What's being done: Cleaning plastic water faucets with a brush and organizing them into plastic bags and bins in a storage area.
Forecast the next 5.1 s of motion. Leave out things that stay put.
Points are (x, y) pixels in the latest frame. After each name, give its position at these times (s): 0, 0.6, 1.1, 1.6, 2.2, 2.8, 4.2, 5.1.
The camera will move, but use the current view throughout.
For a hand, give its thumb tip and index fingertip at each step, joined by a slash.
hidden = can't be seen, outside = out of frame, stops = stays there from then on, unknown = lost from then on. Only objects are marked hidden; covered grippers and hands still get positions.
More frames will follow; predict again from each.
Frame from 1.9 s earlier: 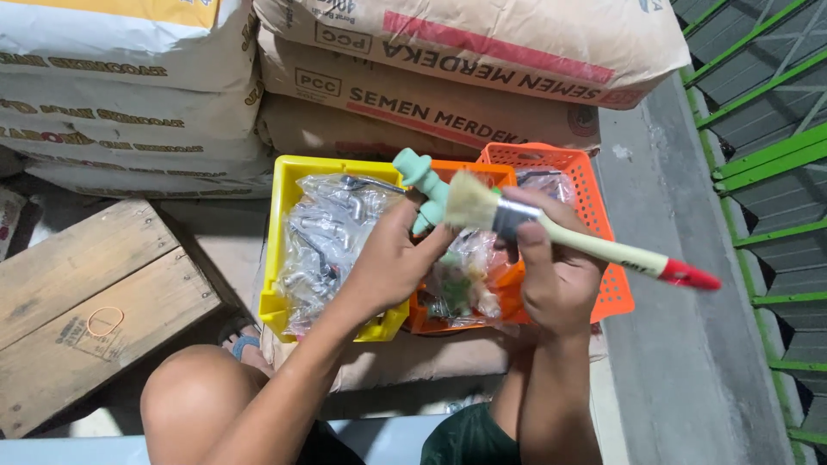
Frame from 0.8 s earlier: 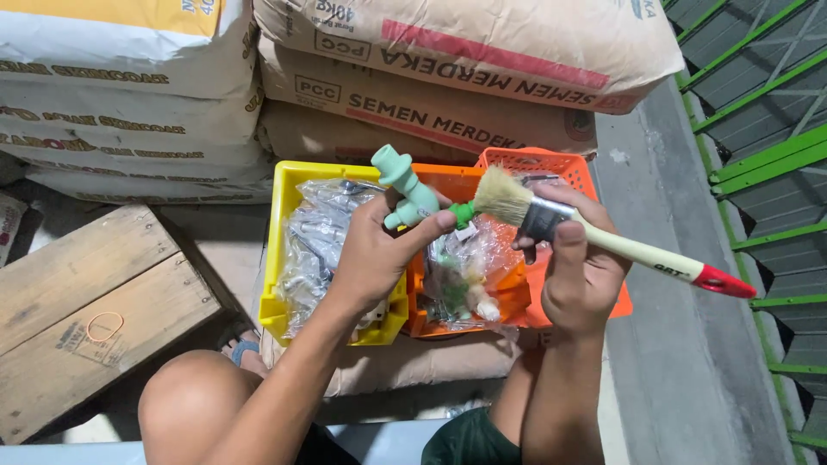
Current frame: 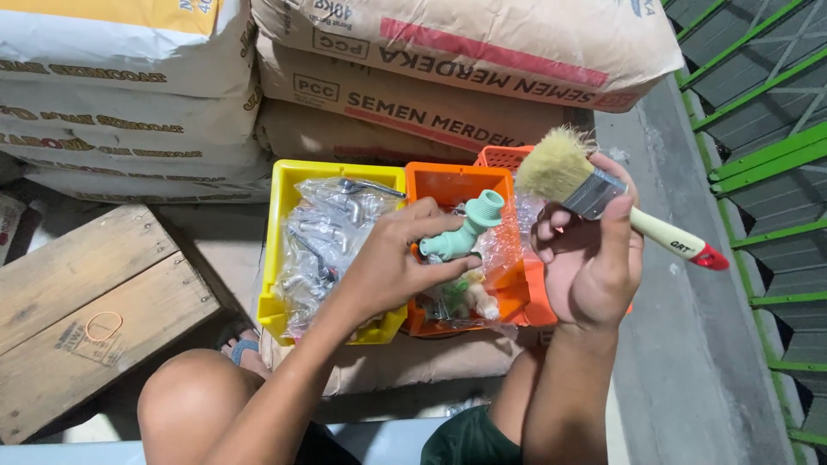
mint green plastic faucet: (461, 232) (446, 215) (433, 216) (297, 224) (438, 223) (455, 223) (450, 229) (439, 209)
paintbrush with red-tipped handle: (627, 213) (608, 215) (581, 225) (472, 216) (616, 241) (626, 262) (604, 253) (600, 264)
left hand: (473, 264)/(470, 229) (443, 241)/(459, 199) (444, 238)/(439, 213) (320, 255)/(294, 217) (457, 249)/(459, 218) (468, 248)/(468, 216) (459, 257)/(465, 226) (441, 212)/(453, 211)
right hand: (632, 193)/(600, 158) (579, 190)/(562, 156) (551, 207)/(531, 170) (442, 211)/(419, 170) (577, 216)/(553, 185) (576, 243)/(554, 220) (573, 230)/(555, 189) (557, 236)/(546, 192)

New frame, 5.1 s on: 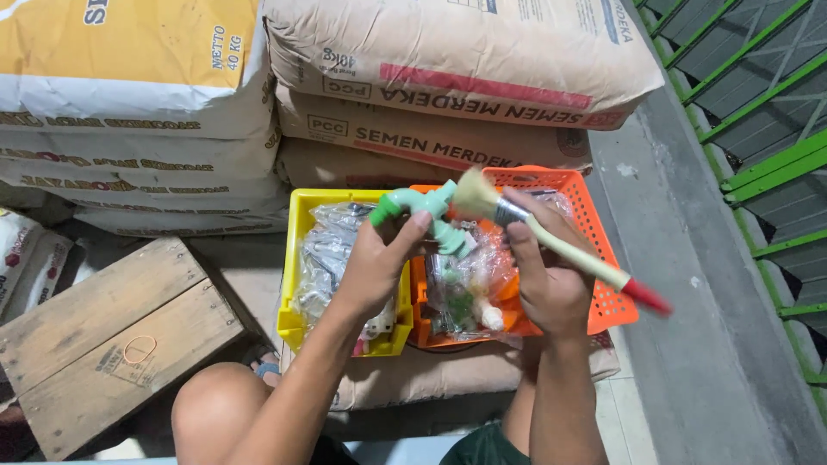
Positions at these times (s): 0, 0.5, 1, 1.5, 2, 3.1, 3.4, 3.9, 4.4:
mint green plastic faucet: (426, 211) (432, 230) (438, 215) (440, 221) (440, 218) (416, 225) (417, 218) (447, 215) (455, 230)
paintbrush with red-tipped handle: (558, 245) (540, 253) (569, 235) (574, 242) (573, 255) (568, 254) (541, 256) (582, 248) (583, 259)
left hand: (426, 212)/(440, 213) (428, 231)/(446, 223) (432, 229)/(445, 212) (439, 234)/(443, 206) (445, 238)/(443, 201) (398, 187)/(428, 208) (419, 201)/(446, 202) (451, 232)/(467, 232) (453, 246)/(467, 226)
right hand: (520, 224)/(511, 190) (494, 238)/(480, 203) (559, 225)/(524, 208) (542, 219)/(530, 193) (522, 235)/(508, 218) (538, 238)/(526, 208) (494, 244)/(485, 216) (567, 234)/(547, 206) (555, 249)/(544, 211)

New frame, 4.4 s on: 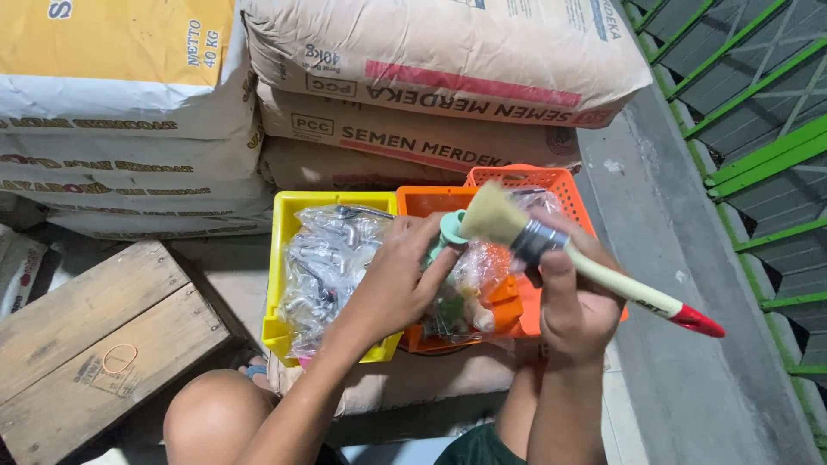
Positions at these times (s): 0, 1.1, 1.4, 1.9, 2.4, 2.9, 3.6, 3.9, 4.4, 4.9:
mint green plastic faucet: (451, 232) (438, 213) (429, 220) (449, 209) (451, 236) (371, 180) (427, 207) (493, 214) (556, 226) (611, 243)
paintbrush with red-tipped handle: (588, 267) (576, 243) (560, 248) (560, 248) (571, 256) (456, 249) (383, 256) stops
clear plastic bag with green tap handle: (468, 284) (468, 284) (468, 284) (468, 284) (468, 284) (468, 284) (468, 284) (468, 284) (504, 293) (502, 272)
left hand: (449, 249)/(463, 228) (436, 226)/(443, 207) (436, 229)/(426, 218) (447, 241)/(449, 215) (459, 250)/(454, 215) (356, 179)/(368, 166) (426, 215)/(424, 196) (474, 243)/(492, 209) (473, 290)/(483, 228) (474, 249)/(470, 262)
right hand: (555, 253)/(543, 214) (544, 217)/(532, 186) (517, 222)/(511, 190) (535, 234)/(516, 201) (533, 231)/(534, 198) (441, 272)/(446, 262) (445, 262)/(456, 190) (491, 221)/(483, 207) (557, 213)/(547, 199) (577, 241)/(591, 214)

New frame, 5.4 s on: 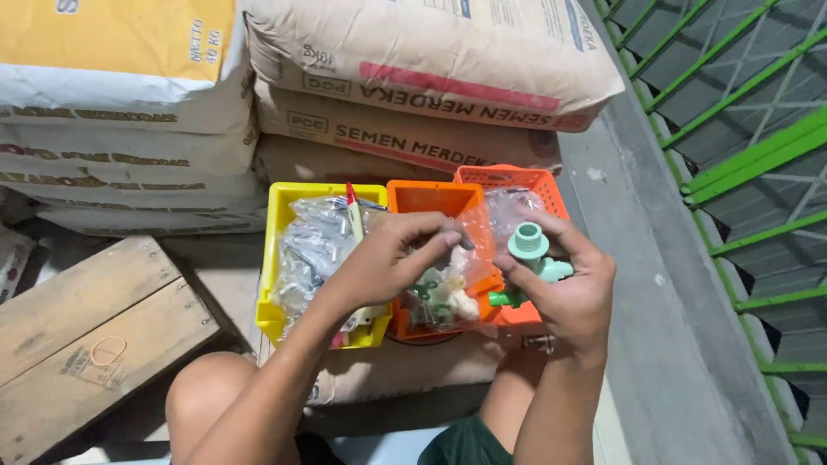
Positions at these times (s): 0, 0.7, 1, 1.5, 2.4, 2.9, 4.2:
mint green plastic faucet: (532, 262) (488, 272) (494, 283) (514, 282) (595, 263) (550, 239) (495, 245)
clear plastic bag with green tap handle: (463, 265) (444, 284) (441, 259) (456, 264) (478, 263) (481, 264) (464, 259)
left hand: (452, 235)/(458, 254) (439, 252)/(440, 263) (433, 212)/(431, 218) (488, 291)/(493, 234) (484, 289)/(487, 234) (493, 286)/(486, 226) (447, 248)/(457, 230)
right hand: (496, 262)/(521, 212) (471, 269)/(461, 253) (475, 281)/(464, 271) (485, 294)/(491, 260) (624, 269)/(613, 212) (570, 255)/(620, 231) (517, 222)/(511, 197)

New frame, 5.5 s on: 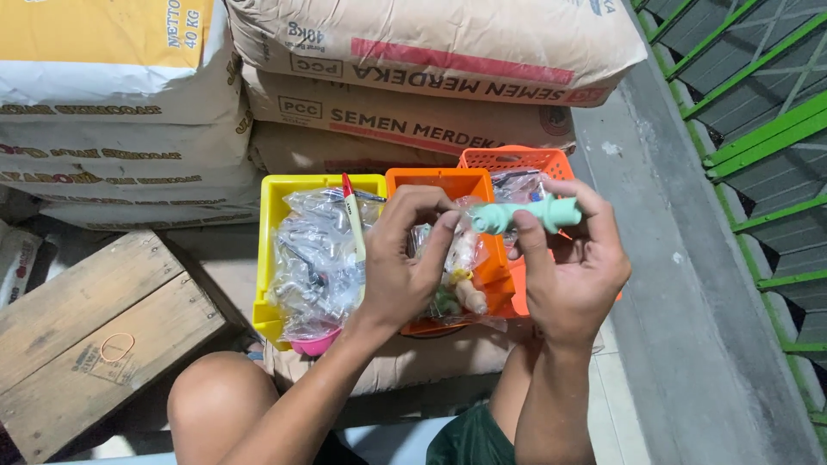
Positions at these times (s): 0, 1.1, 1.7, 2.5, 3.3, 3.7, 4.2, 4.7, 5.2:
mint green plastic faucet: (517, 217) (524, 202) (506, 218) (508, 249) (519, 278) (502, 279) (509, 269) (514, 277) (500, 281)
clear plastic bag with green tap handle: (452, 258) (463, 280) (435, 283) (425, 294) (450, 291) (450, 291) (454, 284) stops
left hand: (450, 213)/(458, 207) (473, 247)/(493, 225) (452, 230)/(465, 217) (459, 241)/(470, 235) (467, 265)/(481, 258) (469, 259)/(483, 252) (465, 258)/(480, 245) (465, 258)/(472, 250) (479, 262)/(478, 253)
right hand: (521, 209)/(553, 179) (537, 192)/(544, 182) (513, 213)/(518, 209) (512, 260)/(515, 238) (523, 284)/(518, 275) (503, 288)/(495, 274) (503, 290)/(507, 259) (513, 294)/(518, 267) (488, 295)/(493, 265)

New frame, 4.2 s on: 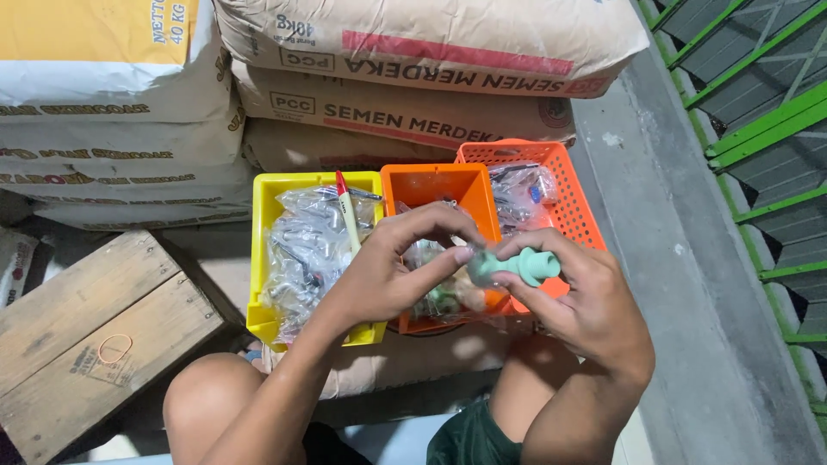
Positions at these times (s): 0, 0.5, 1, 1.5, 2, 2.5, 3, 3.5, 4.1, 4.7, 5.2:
mint green plastic faucet: (507, 267) (511, 275) (498, 280) (468, 253) (471, 222) (465, 217) (455, 235) (459, 225) (472, 238) (481, 259) (472, 274)
clear plastic bag with green tap handle: (450, 284) (456, 281) (454, 285) (445, 277) (452, 256) (456, 263) (442, 273) (450, 257) (447, 263) (461, 275) (456, 285)
left hand: (460, 258)/(476, 244) (461, 257)/(468, 248) (475, 261)/(475, 251) (458, 229)/(457, 223) (487, 242)/(447, 218) (464, 224)/(464, 231) (447, 212)/(448, 212) (428, 193)/(439, 161) (433, 215)/(441, 220) (452, 240)/(459, 228) (457, 239)/(465, 238)
right hand: (500, 289)/(505, 257) (510, 293)/(516, 265) (485, 294)/(490, 263) (490, 274)/(482, 243) (499, 227)/(500, 216) (474, 223)/(478, 211) (456, 242)/(456, 218) (504, 227)/(498, 207) (531, 231)/(514, 212) (532, 248)/(510, 231) (525, 269)/(499, 245)

